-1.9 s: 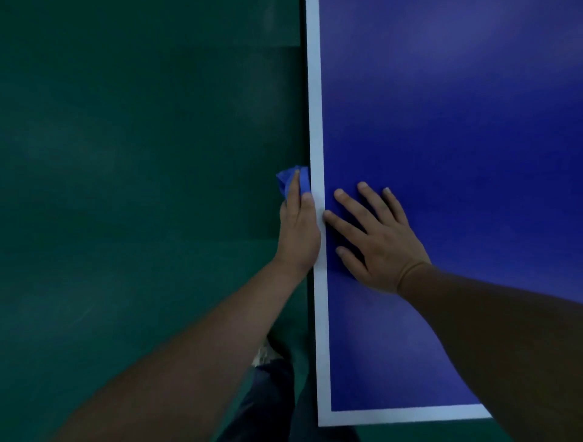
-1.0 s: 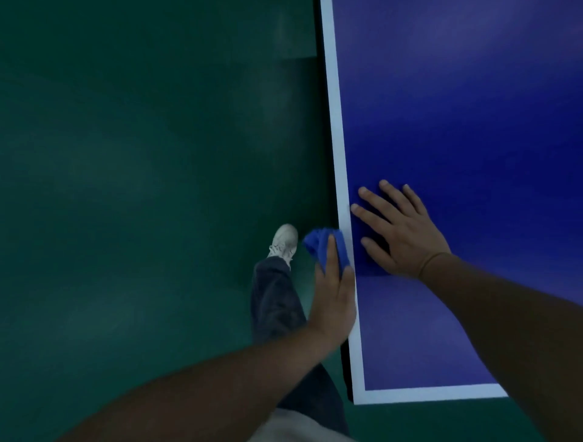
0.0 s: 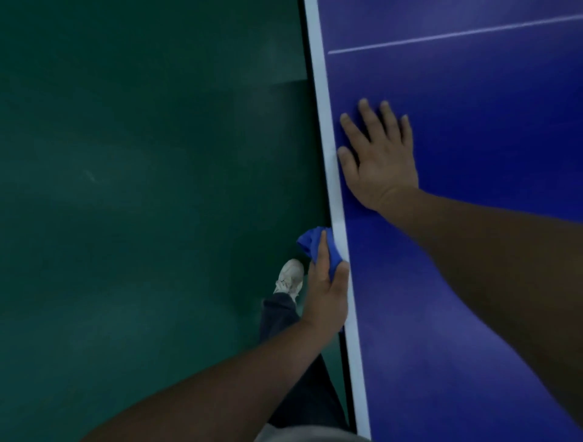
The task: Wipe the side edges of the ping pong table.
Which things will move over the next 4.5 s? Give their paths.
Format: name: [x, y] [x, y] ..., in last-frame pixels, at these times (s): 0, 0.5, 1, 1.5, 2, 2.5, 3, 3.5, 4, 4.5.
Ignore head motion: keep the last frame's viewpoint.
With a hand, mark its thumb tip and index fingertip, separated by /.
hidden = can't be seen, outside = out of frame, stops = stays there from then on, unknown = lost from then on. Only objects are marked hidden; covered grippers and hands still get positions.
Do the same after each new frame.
blue cleaning cloth: [319, 245] [315, 139] [308, 95] [309, 120] outside outside outside outside outside outside
left hand: [348, 260]/[327, 228] [329, 127]/[314, 128] [322, 102]/[305, 78] [337, 131]/[315, 104] outside outside outside outside outside outside
right hand: [346, 147]/[351, 116] [349, 143]/[351, 117] [349, 145]/[351, 120] [352, 147]/[354, 123] outside outside outside outside outside outside

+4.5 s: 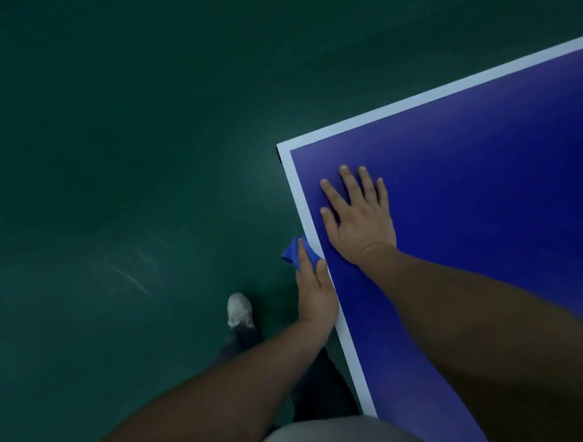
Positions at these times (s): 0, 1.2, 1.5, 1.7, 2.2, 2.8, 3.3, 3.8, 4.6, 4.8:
blue cleaning cloth: [300, 254] [332, 109] [333, 117] [330, 118] [390, 100] [488, 67] [444, 83] [539, 47] outside outside
left hand: [321, 258]/[301, 236] [335, 119]/[351, 105] [333, 128]/[342, 106] [330, 132]/[342, 120] [392, 100]/[392, 96] [493, 75]/[505, 68] [445, 99]/[464, 84] [550, 55]/[558, 45] outside outside
right hand: [328, 208]/[330, 181] [330, 207]/[331, 181] [330, 209]/[332, 183] [358, 160]/[375, 142] [478, 91]/[510, 92] [482, 93]/[511, 96] [479, 95]/[507, 98] [481, 93]/[505, 99] outside outside

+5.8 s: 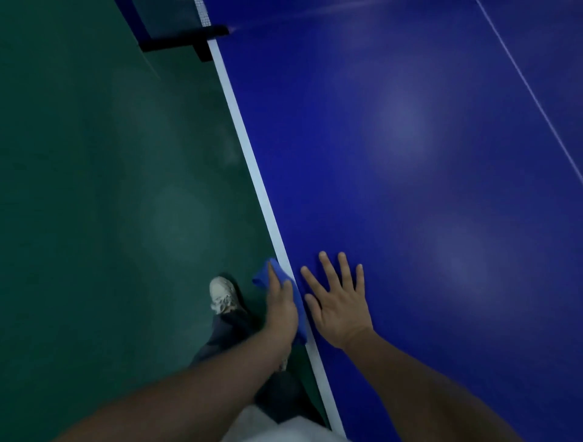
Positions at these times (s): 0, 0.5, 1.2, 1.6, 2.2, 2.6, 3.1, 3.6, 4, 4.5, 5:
blue cleaning cloth: [276, 278] [249, 201] [235, 160] [227, 130] [219, 103] [206, 63] [191, 70] [40, 30] outside outside [188, 1]
left hand: [285, 278]/[269, 260] [265, 202]/[247, 187] [254, 163]/[234, 144] [242, 129]/[226, 116] [232, 103]/[217, 92] [218, 61]/[205, 54] [194, 61]/[191, 55] [46, 30]/[38, 17] outside outside outside
right hand: [311, 292]/[309, 268] [281, 207]/[283, 184] [248, 135]/[248, 110] [242, 119]/[246, 104] [253, 127]/[253, 117] [229, 60]/[232, 43] [203, 69]/[209, 51] [56, 55]/[88, 64] outside outside outside

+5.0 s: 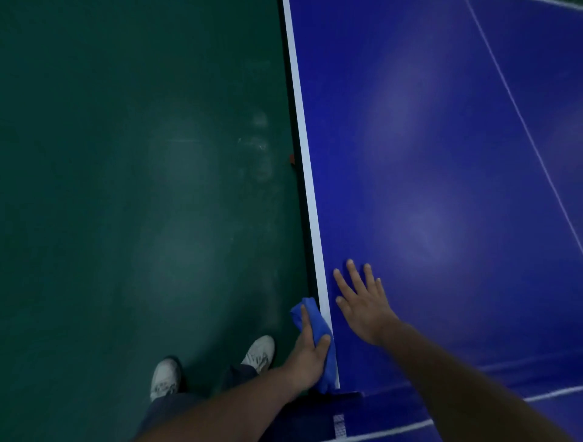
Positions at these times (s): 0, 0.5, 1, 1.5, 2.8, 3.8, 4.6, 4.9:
blue cleaning cloth: [315, 326] [309, 262] [309, 255] [306, 222] [300, 194] [291, 107] [287, 70] [283, 49]
left hand: [327, 332]/[303, 304] [324, 271]/[300, 246] [323, 263]/[303, 237] [321, 228]/[301, 203] [316, 205]/[299, 180] [306, 110]/[290, 96] [301, 77]/[287, 58] [296, 55]/[282, 41]
right hand: [340, 296]/[338, 265] [341, 295]/[338, 268] [342, 293]/[340, 272] [325, 209]/[336, 188] [326, 207]/[336, 192] [306, 83]/[308, 67] [308, 65]/[307, 66] [310, 52]/[310, 48]

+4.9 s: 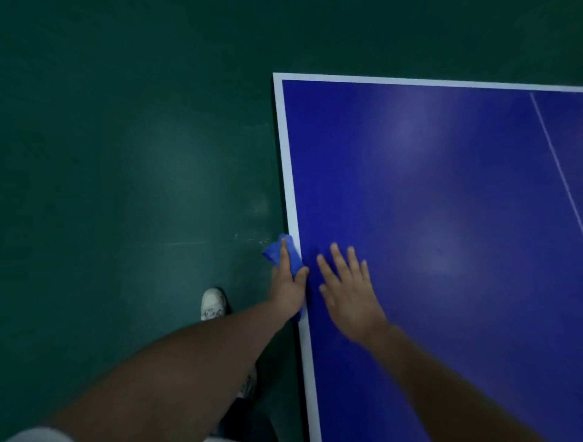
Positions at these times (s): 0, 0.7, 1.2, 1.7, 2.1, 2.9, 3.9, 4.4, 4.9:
blue cleaning cloth: [284, 254] [282, 233] [276, 157] [277, 175] [270, 106] [284, 86] [367, 76] [354, 78] [372, 77]
left hand: [303, 266]/[282, 238] [302, 245]/[280, 218] [294, 161]/[273, 142] [294, 182]/[274, 158] [284, 109]/[268, 94] [289, 85]/[298, 86] [365, 79]/[373, 77] [352, 83]/[360, 81] [372, 83]/[378, 80]
right hand: [325, 286]/[324, 261] [301, 194]/[308, 174] [307, 189]/[308, 174] [308, 203]/[313, 188] [295, 96]/[302, 81] [294, 108]/[304, 108] [344, 84]/[368, 88] [359, 61]/[374, 87] [345, 92]/[361, 110]

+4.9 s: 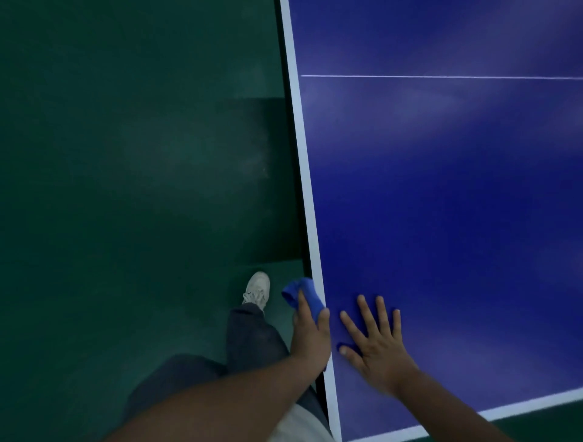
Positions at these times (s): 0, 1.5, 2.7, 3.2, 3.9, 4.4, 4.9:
blue cleaning cloth: [304, 297] [282, 95] [272, 11] outside outside outside outside
left hand: [326, 305]/[301, 283] [298, 97]/[279, 90] [288, 14]/[269, 9] outside outside outside outside
right hand: [344, 342]/[346, 309] [310, 139]/[314, 122] outside outside outside outside outside

